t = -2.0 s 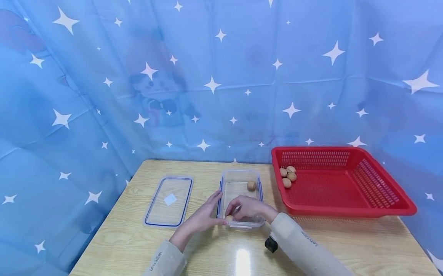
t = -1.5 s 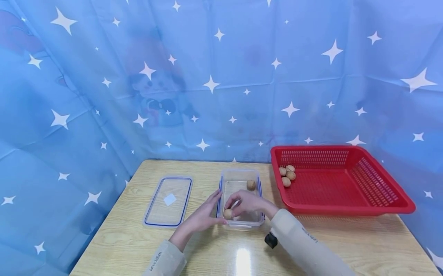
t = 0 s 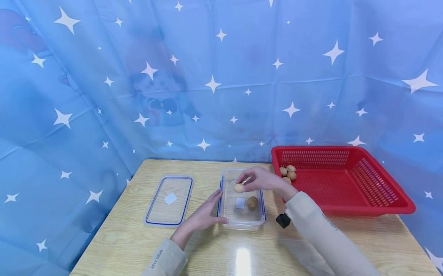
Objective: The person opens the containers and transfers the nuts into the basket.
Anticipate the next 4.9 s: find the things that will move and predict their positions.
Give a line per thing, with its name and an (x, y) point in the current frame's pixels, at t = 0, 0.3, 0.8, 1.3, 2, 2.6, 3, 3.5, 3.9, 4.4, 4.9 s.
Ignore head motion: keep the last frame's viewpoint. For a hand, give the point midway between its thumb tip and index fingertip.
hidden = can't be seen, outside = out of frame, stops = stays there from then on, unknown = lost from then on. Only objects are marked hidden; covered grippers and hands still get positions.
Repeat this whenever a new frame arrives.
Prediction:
walnut: (239, 188) (243, 182) (250, 174) (258, 165) (275, 158) (287, 155) (295, 153) (299, 163) (298, 166) (298, 168) (299, 170)
right hand: (245, 187) (249, 182) (257, 172) (266, 165) (282, 157) (293, 154) (301, 152) (304, 161) (306, 166) (306, 167) (310, 166)

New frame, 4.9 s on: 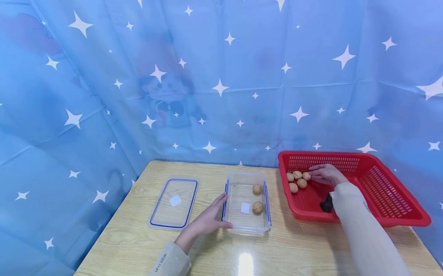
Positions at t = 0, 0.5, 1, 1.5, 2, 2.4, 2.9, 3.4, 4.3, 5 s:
walnut: (258, 189) (258, 189) (258, 189) (258, 189) (258, 189) (258, 189) (258, 189) (258, 189) (241, 194) (237, 194)
right hand: (317, 171) (318, 165) (312, 158) (301, 154) (285, 156) (271, 160) (258, 167) (251, 170) (243, 182) (241, 191)

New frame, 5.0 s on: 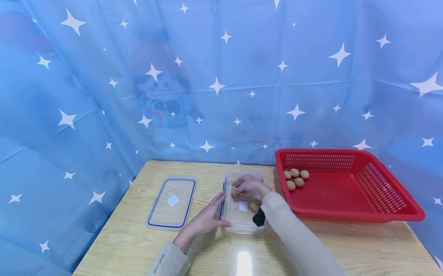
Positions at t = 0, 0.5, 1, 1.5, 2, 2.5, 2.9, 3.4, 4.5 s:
walnut: (235, 192) (233, 192) (232, 191) (232, 191) (232, 191) (232, 188) (232, 187) (233, 184) (236, 175)
right hand: (239, 190) (238, 189) (237, 190) (237, 191) (238, 191) (238, 189) (238, 187) (239, 184) (242, 174)

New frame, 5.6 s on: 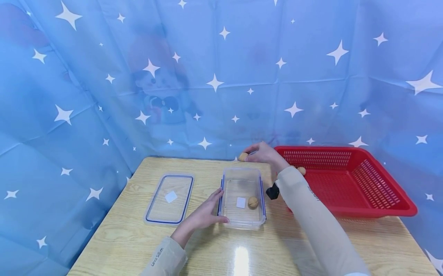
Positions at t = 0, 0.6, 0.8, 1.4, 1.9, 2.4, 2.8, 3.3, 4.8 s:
walnut: (243, 156) (253, 147) (258, 144) (272, 137) (286, 132) (302, 131) (316, 128) (332, 126) hidden
right hand: (250, 157) (260, 147) (264, 144) (278, 136) (293, 131) (308, 130) (324, 125) (340, 124) unknown

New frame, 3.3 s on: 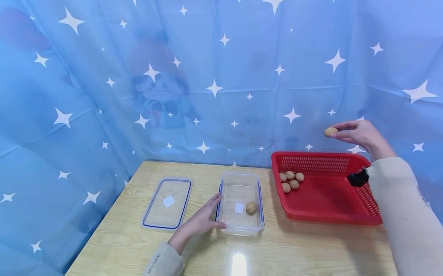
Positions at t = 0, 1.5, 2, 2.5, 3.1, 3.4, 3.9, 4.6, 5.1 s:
walnut: (330, 132) hidden (338, 157) (334, 164) (328, 171) (326, 175) stops

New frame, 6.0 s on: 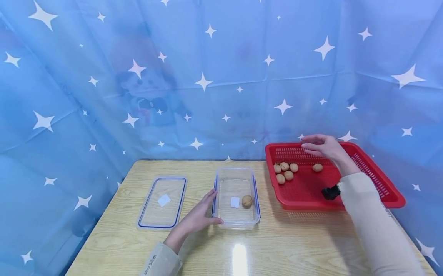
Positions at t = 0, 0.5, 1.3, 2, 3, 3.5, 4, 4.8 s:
walnut: (247, 202) (247, 202) (247, 202) (247, 202) (222, 216) (222, 216) (221, 210) (224, 173)
right hand: (309, 141) (294, 145) (272, 158) (246, 175) (229, 214) (227, 216) (226, 209) (231, 172)

